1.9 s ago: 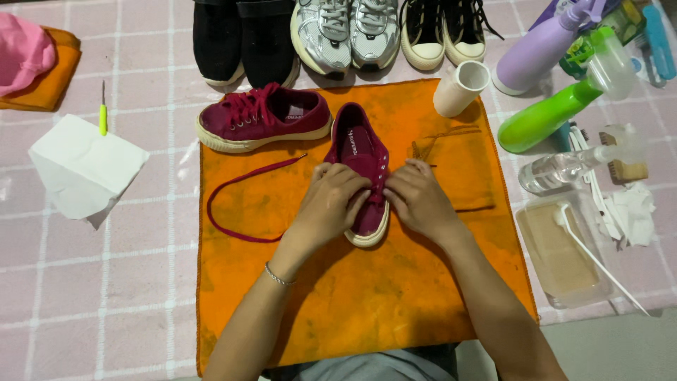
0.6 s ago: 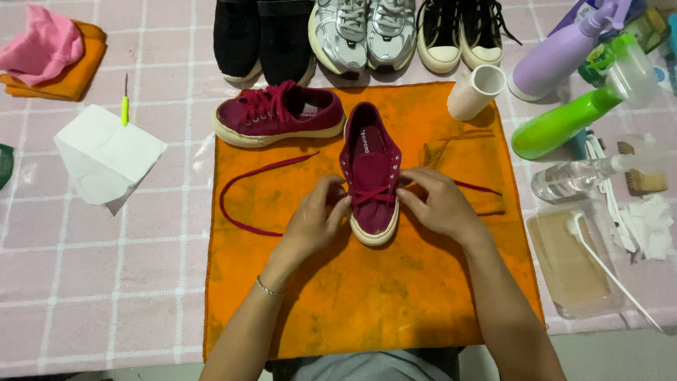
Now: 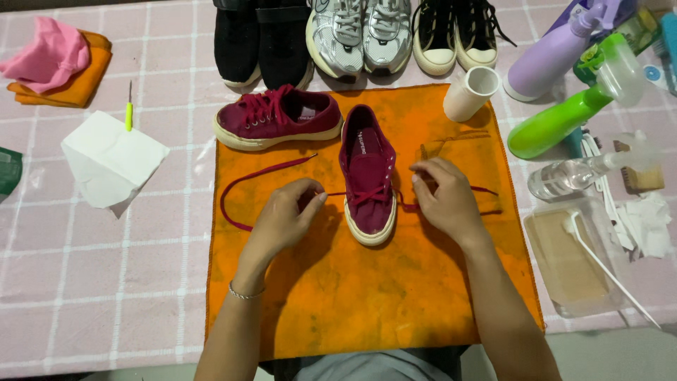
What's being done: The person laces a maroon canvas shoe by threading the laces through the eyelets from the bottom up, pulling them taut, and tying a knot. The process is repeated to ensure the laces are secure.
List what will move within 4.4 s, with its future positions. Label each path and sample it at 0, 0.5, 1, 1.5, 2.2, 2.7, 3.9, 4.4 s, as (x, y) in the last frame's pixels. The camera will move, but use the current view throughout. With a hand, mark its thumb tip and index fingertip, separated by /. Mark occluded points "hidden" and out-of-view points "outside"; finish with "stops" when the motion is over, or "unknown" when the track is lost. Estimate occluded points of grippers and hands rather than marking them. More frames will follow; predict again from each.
maroon canvas shoe: (367, 174) (367, 175) (364, 176) (362, 179) (351, 179) (338, 179) stops
maroon shoelace: (369, 196) (370, 195) (399, 190) (364, 198) (354, 199) (363, 198) (285, 161) (312, 150)
left hand: (326, 198)/(326, 194) (350, 192)/(343, 197) (344, 189)/(337, 201) (342, 192)/(343, 191) (338, 193)/(341, 191) (337, 202)/(338, 203) (198, 152)/(205, 147) (270, 151)/(286, 149)
right hand: (412, 177)/(407, 169) (406, 196)/(401, 191) (558, 212)/(561, 189) (369, 175)/(359, 171) (355, 176)/(347, 174) (417, 165)/(412, 158) (362, 159)/(355, 151) (332, 163)/(318, 133)

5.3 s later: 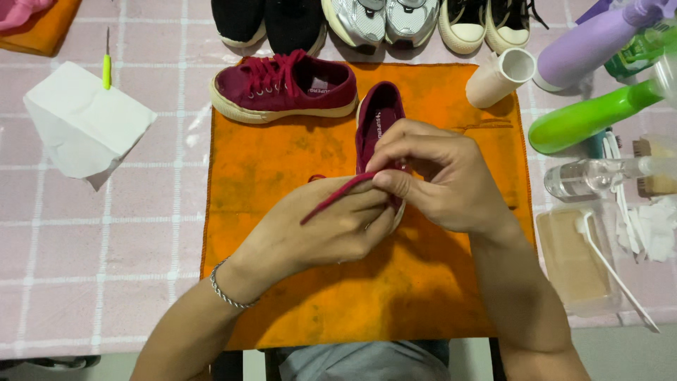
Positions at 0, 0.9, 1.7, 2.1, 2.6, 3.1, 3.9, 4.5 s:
maroon canvas shoe: (377, 122) (377, 122) (396, 150) (399, 151) (399, 150) (405, 153) (404, 157) (399, 156)
maroon shoelace: (354, 184) (384, 186) (404, 180) (405, 181) (405, 183) (400, 184) (403, 180) (396, 178)
left hand: (365, 193)/(389, 199) (415, 151)/(418, 141) (396, 166)/(392, 172) (396, 170)/(388, 178) (394, 168)/(389, 174) (397, 168)/(385, 176) (386, 182)/(388, 174) (380, 183)/(387, 171)
right hand: (373, 174)/(372, 173) (399, 158)/(398, 159) (416, 163)/(410, 167) (415, 163)/(409, 167) (410, 176)/(405, 169) (434, 161)/(432, 152) (440, 158)/(443, 138) (414, 166)/(411, 156)

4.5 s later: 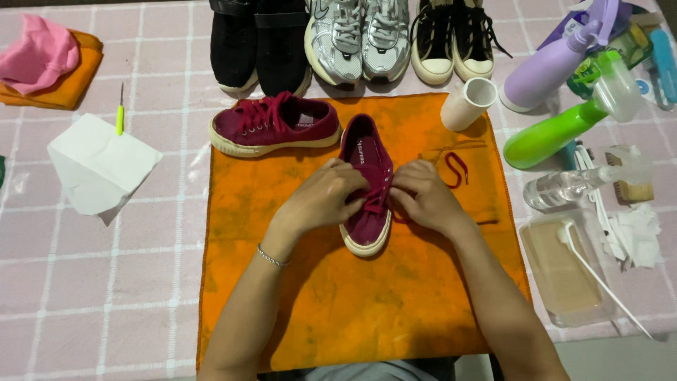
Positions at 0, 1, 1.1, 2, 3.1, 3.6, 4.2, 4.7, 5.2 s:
maroon canvas shoe: (371, 178) (367, 181) (365, 181) (360, 184) (358, 188) (354, 184) (354, 179) (363, 184) (368, 182)
maroon shoelace: (377, 199) (386, 200) (386, 201) (363, 204) (359, 203) (355, 203) (349, 199) (350, 196) (377, 198)
left hand: (361, 204)/(367, 193) (352, 207)/(353, 193) (353, 205)/(350, 197) (346, 195)/(350, 183) (341, 186)/(337, 182) (340, 196)/(344, 188) (298, 187)/(300, 182) (189, 162)/(185, 164) (366, 198)/(361, 185)
right hand: (393, 187)/(390, 178) (464, 216)/(465, 220) (482, 234)/(471, 236) (364, 170)/(362, 170) (357, 181)/(352, 183) (359, 192)/(352, 191) (351, 191)/(347, 192) (389, 175)/(383, 169) (390, 191)/(389, 191)

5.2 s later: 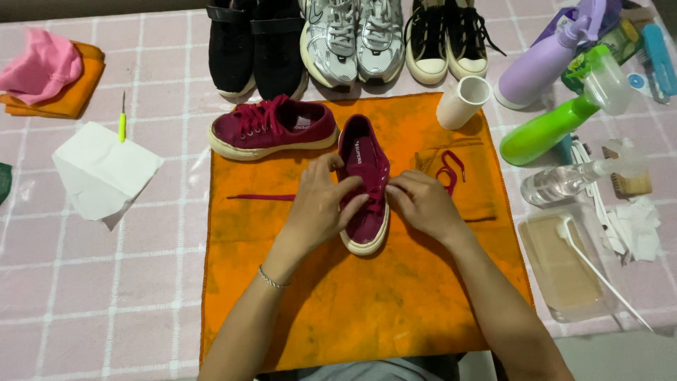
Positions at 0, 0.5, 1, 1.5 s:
maroon shoelace: (374, 195) (368, 194) (386, 188) (386, 187)
left hand: (363, 195)/(358, 182) (351, 180)/(347, 174) (337, 183)/(333, 172) (332, 181)/(337, 174)
right hand: (387, 188)/(386, 187) (402, 175)/(400, 182) (555, 203)/(550, 204) (561, 175)/(536, 168)

